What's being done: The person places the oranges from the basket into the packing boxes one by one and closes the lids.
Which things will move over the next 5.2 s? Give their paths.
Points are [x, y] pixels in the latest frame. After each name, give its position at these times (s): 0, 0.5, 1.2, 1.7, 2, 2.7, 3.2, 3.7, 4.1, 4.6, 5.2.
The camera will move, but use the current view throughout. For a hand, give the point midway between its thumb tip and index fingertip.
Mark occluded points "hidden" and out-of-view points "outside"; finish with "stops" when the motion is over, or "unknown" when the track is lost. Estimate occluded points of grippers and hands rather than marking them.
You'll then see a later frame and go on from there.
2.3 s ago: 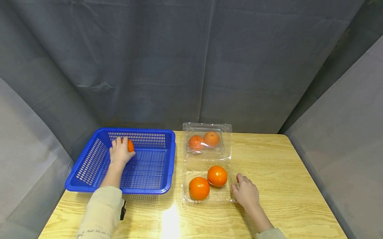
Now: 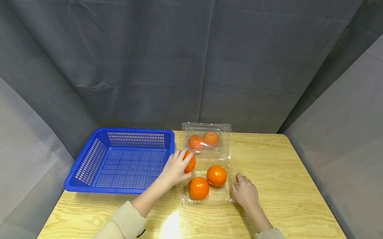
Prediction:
orange: [186, 161] [190, 169] [192, 171] [193, 174] stops
left hand: [198, 162] [201, 169] [204, 170] [205, 174] [205, 174] [205, 175] [205, 175] [203, 157] [197, 138] [191, 129] [190, 126]

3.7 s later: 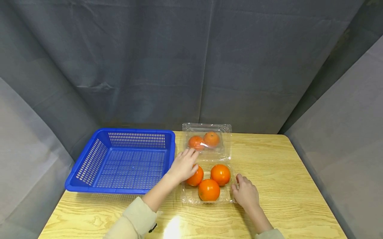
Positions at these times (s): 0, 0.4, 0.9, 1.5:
left hand: [203, 157] [197, 139] [191, 129] [191, 127]

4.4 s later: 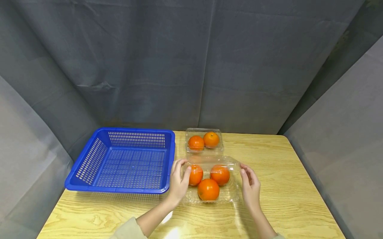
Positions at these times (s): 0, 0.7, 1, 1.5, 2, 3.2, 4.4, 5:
left hand: [195, 163] [196, 183] [195, 188] [190, 188] [191, 197] [190, 199] [189, 195] [197, 189]
right hand: [246, 166] [243, 185] [242, 188] [243, 187] [240, 193] [242, 199] [242, 191] [239, 185]

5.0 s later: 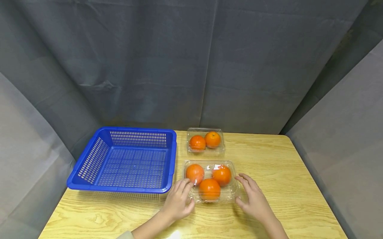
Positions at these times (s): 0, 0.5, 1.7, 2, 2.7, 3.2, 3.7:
orange: [209, 189] [209, 189] [207, 183] [207, 181] [207, 178] stops
orange: [195, 174] [195, 174] [194, 168] [193, 166] [193, 163] stops
orange: [221, 175] [221, 175] [220, 170] [219, 168] [219, 165] stops
clear plastic clamshell box: [211, 181] [210, 182] [209, 175] [208, 173] [208, 171] stops
left hand: [198, 189] [203, 188] [202, 183] [202, 180] [202, 177] stops
right hand: [240, 185] [233, 189] [229, 183] [228, 182] [227, 179] stops

